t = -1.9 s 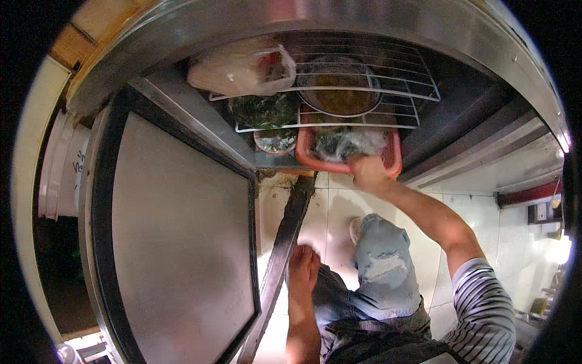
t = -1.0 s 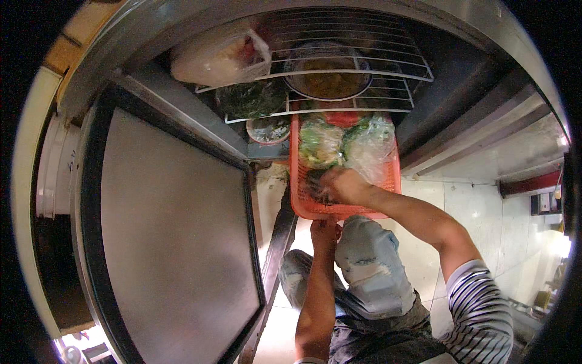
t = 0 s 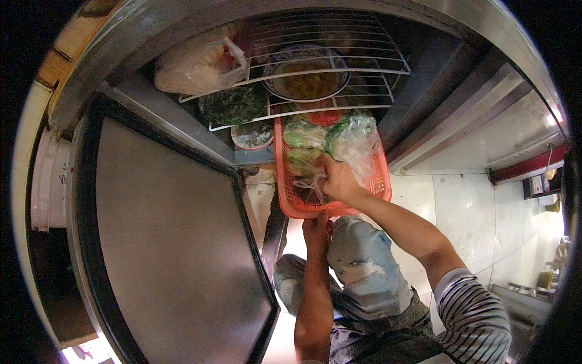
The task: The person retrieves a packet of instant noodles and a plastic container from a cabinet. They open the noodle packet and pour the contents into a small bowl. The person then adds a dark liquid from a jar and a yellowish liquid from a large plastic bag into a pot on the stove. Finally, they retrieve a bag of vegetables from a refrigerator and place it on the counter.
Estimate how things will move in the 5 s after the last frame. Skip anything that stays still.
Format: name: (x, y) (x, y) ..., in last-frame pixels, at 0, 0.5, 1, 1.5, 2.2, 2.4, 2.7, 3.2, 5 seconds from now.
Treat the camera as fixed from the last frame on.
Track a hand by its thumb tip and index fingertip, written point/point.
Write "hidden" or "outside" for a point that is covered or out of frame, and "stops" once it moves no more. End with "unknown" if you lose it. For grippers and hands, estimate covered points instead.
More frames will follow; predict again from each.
red plastic basket: (331, 165) (332, 164) (333, 163) (318, 137) hidden hidden hidden hidden hidden
steel refrigerator door: (173, 241) (173, 241) (173, 241) (173, 241) (185, 272) (231, 264) hidden hidden hidden
clear bag of dark greens: (309, 188) (310, 187) (325, 188) (397, 197) hidden hidden hidden hidden hidden
clear bag of sprouts and lettuce: (305, 161) (305, 162) (320, 164) (382, 136) hidden hidden hidden hidden hidden
whitish translucent plastic bag: (355, 144) (355, 144) (356, 137) (350, 124) hidden hidden hidden hidden hidden
left hand: (325, 210)/(324, 213) (327, 208)/(327, 210) (329, 206)/(328, 211) (327, 161)/(323, 161) outside outside (434, 206)/(410, 165) unknown
right hand: (319, 180)/(317, 171) (326, 172)/(324, 164) (345, 169)/(343, 161) (451, 135)/(447, 130) unknown

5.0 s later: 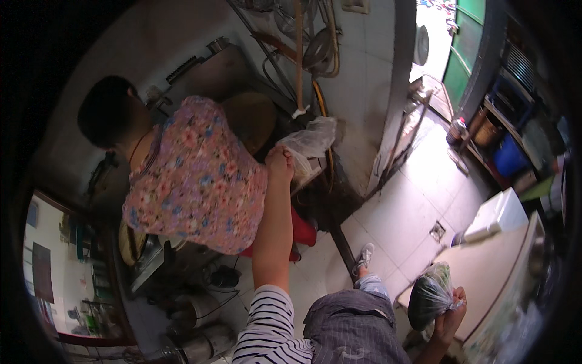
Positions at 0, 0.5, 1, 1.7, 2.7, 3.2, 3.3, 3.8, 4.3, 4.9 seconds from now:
clear bag of dark greens: (426, 302) (461, 173) (474, 105) (444, 61) (398, 65) (401, 77) (402, 75) (398, 68) stops
clear bag of sprouts and lettuce: (438, 276) (463, 153) (470, 93) (434, 54) (379, 70) (381, 70) (381, 70) (380, 69) (377, 69) (363, 56)
left hand: (277, 146)/(280, 146) (281, 143)/(282, 144) (406, 63)/(404, 62) (349, 47)/(350, 45) (387, 91)/(381, 88) (400, 85)/(396, 80) (401, 83)/(397, 78) (398, 68)/(395, 64) (381, 64)/(383, 65) (375, 51)/(361, 55)
right hand: (454, 291)/(456, 300) (474, 165)/(478, 167) (481, 99)/(485, 101) (445, 56)/(446, 54) (393, 60)/(386, 58) (407, 71)/(402, 71) (407, 68)/(402, 67) (396, 56)/(390, 53) (383, 50)/(374, 48) (361, 24)/(364, 26)

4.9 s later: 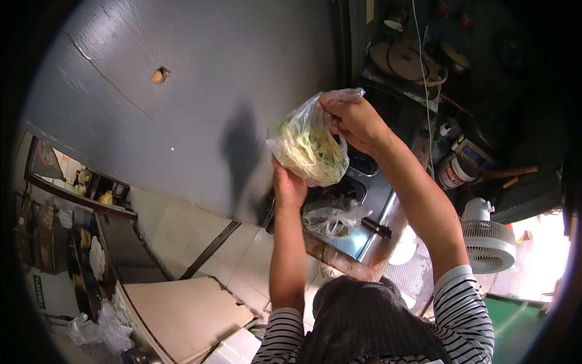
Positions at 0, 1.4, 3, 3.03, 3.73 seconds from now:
clear bag of sprouts and lettuce: (309, 147) (361, 98) (368, 106) (368, 106) (361, 82)
left hand: (274, 158)/(286, 142) (359, 72)/(357, 71) (376, 63)/(372, 65) (378, 64)/(373, 66) (371, 36)/(366, 36)
right hand: (325, 103)/(322, 111) (377, 84)/(371, 76) (369, 131)/(373, 116) (368, 129)/(372, 111) (375, 132)/(372, 124)

